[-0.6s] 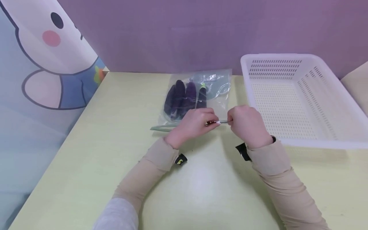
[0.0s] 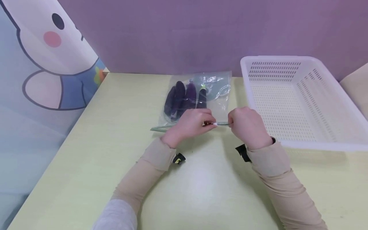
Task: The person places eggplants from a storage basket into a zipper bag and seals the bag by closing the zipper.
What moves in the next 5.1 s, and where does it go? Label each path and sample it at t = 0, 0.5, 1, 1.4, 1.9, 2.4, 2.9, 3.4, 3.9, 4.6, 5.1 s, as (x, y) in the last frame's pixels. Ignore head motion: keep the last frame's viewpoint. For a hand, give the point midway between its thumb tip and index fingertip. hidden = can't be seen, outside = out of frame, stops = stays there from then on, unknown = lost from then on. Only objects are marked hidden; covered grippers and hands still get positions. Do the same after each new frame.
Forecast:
left hand: (215, 126) (214, 126) (213, 126) (210, 126) (203, 125) (201, 125) (197, 124) (194, 124) (191, 124) (186, 126) (182, 126)

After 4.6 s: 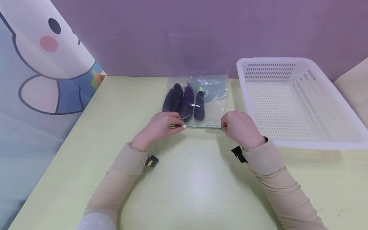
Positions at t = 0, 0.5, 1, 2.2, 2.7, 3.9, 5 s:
left hand: (184, 128) (180, 128) (177, 127) (169, 127) (164, 127) (156, 125) (154, 127)

